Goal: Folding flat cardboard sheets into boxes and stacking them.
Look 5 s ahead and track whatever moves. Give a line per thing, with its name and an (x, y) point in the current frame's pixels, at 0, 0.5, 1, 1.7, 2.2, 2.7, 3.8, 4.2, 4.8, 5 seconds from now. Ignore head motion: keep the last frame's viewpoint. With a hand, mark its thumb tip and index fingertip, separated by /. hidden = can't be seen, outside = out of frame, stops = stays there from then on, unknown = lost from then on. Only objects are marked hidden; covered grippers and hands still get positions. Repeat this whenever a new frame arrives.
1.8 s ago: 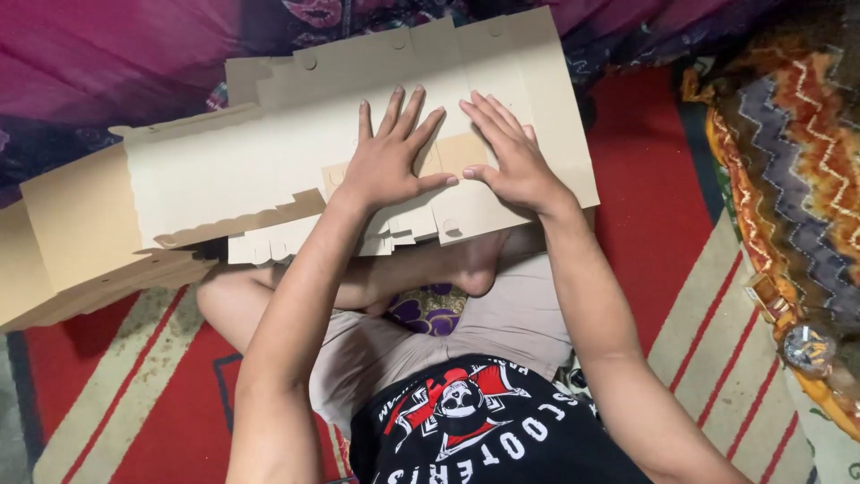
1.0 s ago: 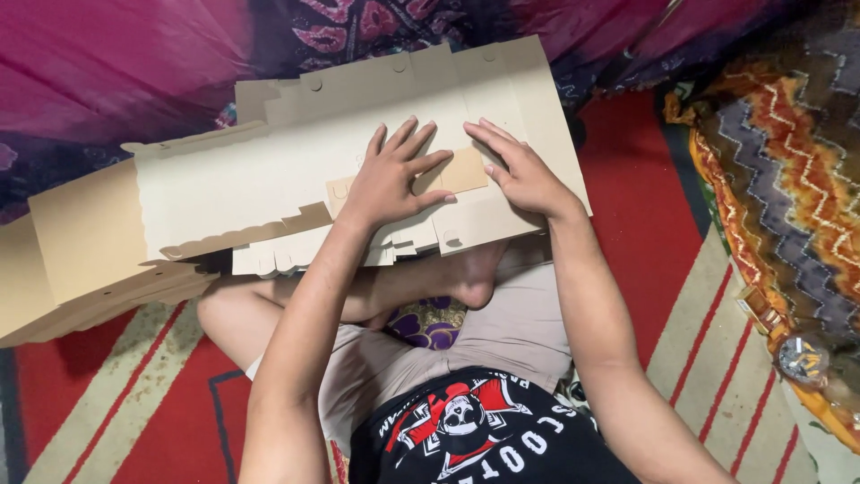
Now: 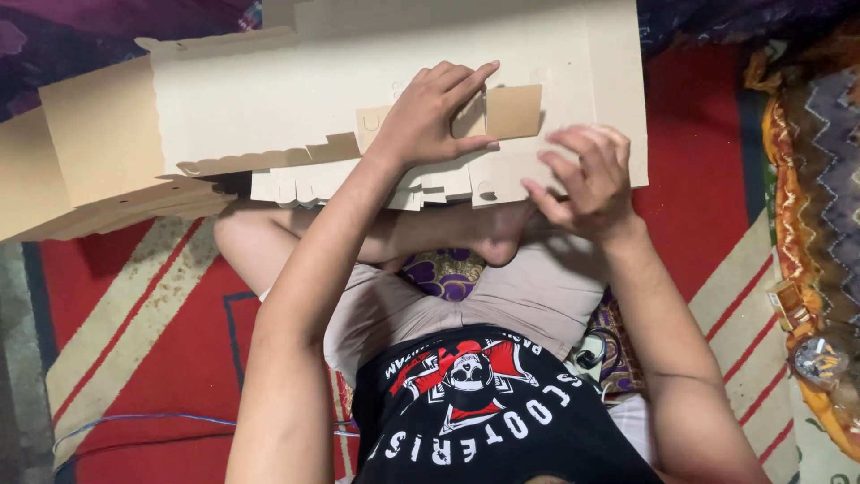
left hand: (500, 145)/(496, 61) (501, 143)/(496, 63) (496, 141)/(498, 65) (500, 143)/(497, 67) (502, 142)/(498, 66) (492, 141)/(496, 67) (479, 139)/(502, 66) (478, 141)/(503, 66) (503, 146)/(501, 66) (504, 145)/(502, 74)
right hand: (523, 176)/(543, 155) (517, 187)/(518, 164) (524, 173)/(521, 161) (527, 177)/(510, 154) (561, 182)/(519, 158) (564, 175)/(519, 152) (542, 172)/(517, 140) (547, 155)/(523, 143) (539, 223)/(520, 165) (526, 228)/(516, 162)

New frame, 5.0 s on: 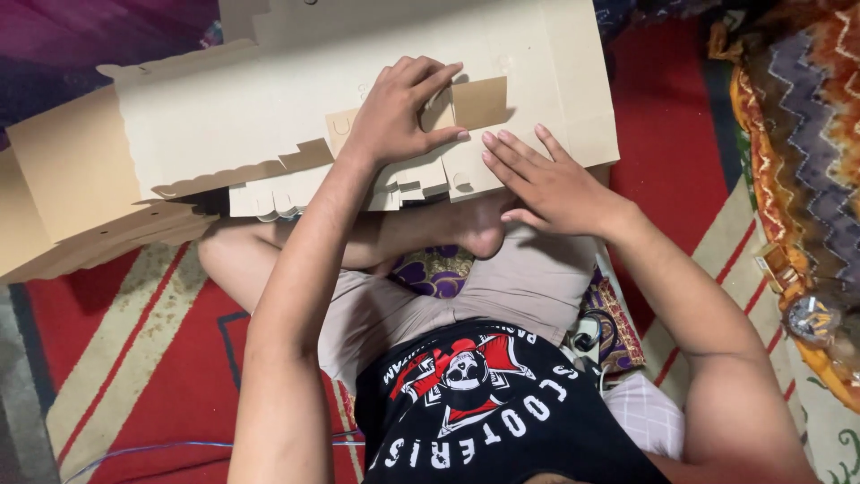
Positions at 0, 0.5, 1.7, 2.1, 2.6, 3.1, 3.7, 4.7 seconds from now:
die-cut cardboard box sheet: (333, 98) (324, 102) (387, 150) (381, 142) (377, 144) (371, 152) (427, 183) (375, 36)
left hand: (473, 136)/(462, 67) (457, 137)/(440, 129) (346, 249)/(365, 260) (385, 304)/(378, 283) (380, 283)/(316, 262) (391, 289)/(368, 266) (377, 291)/(359, 280) (358, 146)/(296, 92)
right hand: (504, 216)/(486, 152) (513, 138)/(512, 59) (536, 210)/(503, 207) (530, 214)/(508, 184) (492, 206)/(509, 134) (476, 277)/(485, 268) (516, 257)/(511, 246) (465, 103)/(484, 26)

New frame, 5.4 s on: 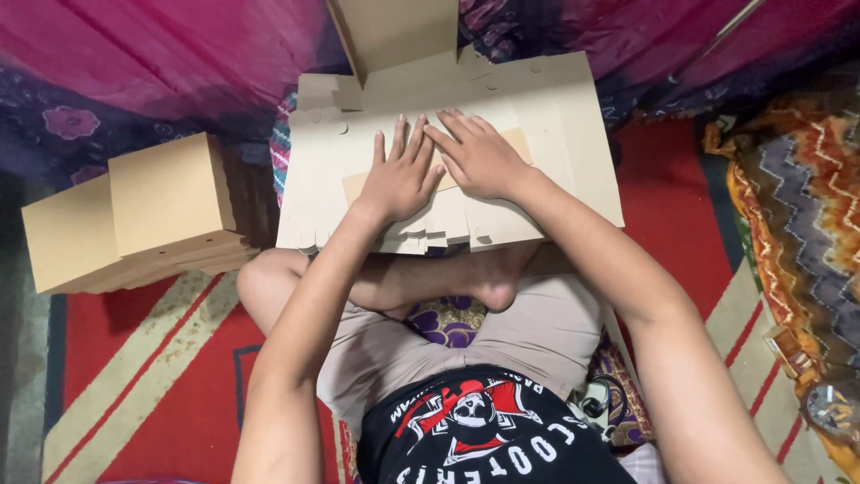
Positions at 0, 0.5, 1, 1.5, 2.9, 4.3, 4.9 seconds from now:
left hand: (441, 167)/(428, 134) (440, 175)/(420, 134) (442, 182)/(418, 133) (438, 184)/(421, 134) (439, 183)/(424, 132) (428, 173)/(416, 134) (371, 198)/(383, 170)
right hand: (444, 153)/(426, 126) (436, 169)/(424, 127) (430, 171)/(420, 130) (438, 182)/(425, 136) (521, 167)/(507, 115) (436, 118)/(427, 101) (432, 120)/(424, 103)

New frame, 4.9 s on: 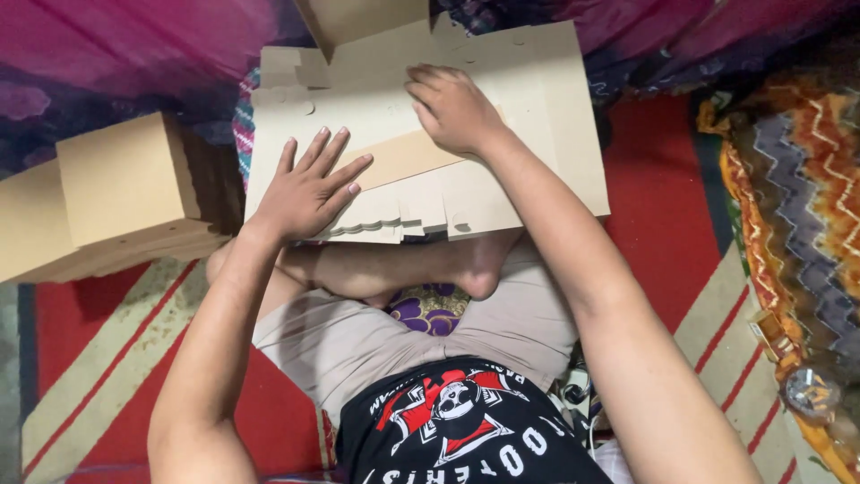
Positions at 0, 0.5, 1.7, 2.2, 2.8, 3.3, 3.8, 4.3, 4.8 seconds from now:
die-cut cardboard box sheet: (387, 81) (378, 84) (387, 91) (387, 88) (392, 86) (398, 81) stops
left hand: (353, 189)/(365, 157) (318, 208)/(321, 174) (381, 138)/(324, 109) (384, 147)/(349, 109) (423, 148)/(408, 107) (422, 118)/(420, 81) (394, 99)/(379, 77) (390, 95)/(354, 70) (391, 97)/(359, 72)
right hand: (419, 104)/(410, 85) (413, 107)/(403, 88) (420, 115)/(407, 95) (422, 112)/(408, 90) (425, 110)/(408, 79) (437, 107)/(415, 60) (437, 103)/(424, 75) (435, 97)/(426, 55) (436, 98)/(426, 67)

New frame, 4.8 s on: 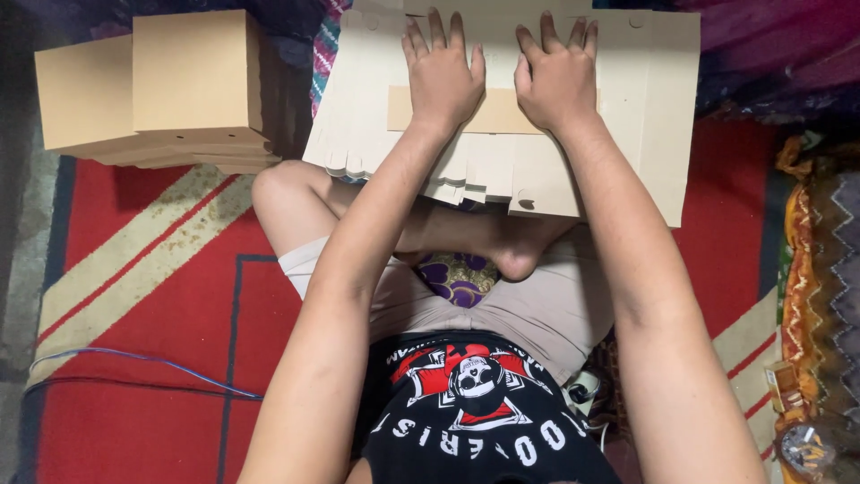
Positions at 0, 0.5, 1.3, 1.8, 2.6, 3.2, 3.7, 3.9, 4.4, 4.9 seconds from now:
left hand: (478, 50)/(452, 16) (493, 75)/(468, 27) (471, 84)/(472, 41) (468, 87)/(469, 48) (472, 92)/(471, 48) (504, 94)/(474, 44) (538, 96)/(519, 49) (540, 100)/(528, 52) (544, 103)/(545, 53) (475, 128)/(489, 83)
right hand: (526, 62)/(523, 26) (522, 63)/(523, 29) (488, 67)/(519, 30) (476, 100)/(476, 53) (524, 115)/(517, 70) (538, 105)/(530, 59) (564, 80)/(594, 24) (570, 83)/(594, 38) (565, 89)/(581, 44) (566, 84)/(577, 40)

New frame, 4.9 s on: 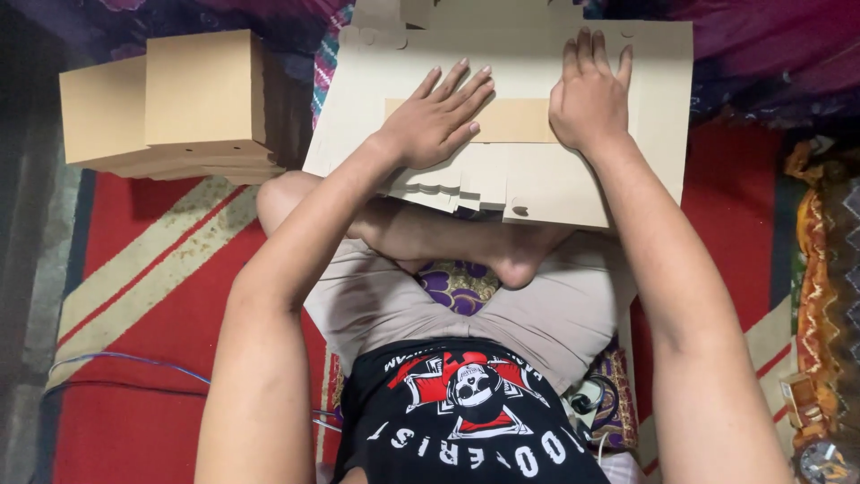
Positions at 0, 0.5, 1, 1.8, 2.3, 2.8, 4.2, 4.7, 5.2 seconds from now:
left hand: (475, 127)/(489, 84) (425, 128)/(441, 93) (398, 122)/(399, 80) (547, 89)/(542, 43) (489, 88)/(483, 41) (447, 133)/(444, 89) (449, 131)/(446, 91) (450, 130)/(446, 89) (464, 149)/(446, 94)
right hand: (566, 84)/(576, 42) (569, 84)/(579, 42) (567, 84)/(577, 42) (561, 85)/(575, 42) (566, 84)/(572, 44) (562, 84)/(565, 43) (559, 87)/(565, 47) (561, 89)/(567, 48) (558, 83)/(558, 60)

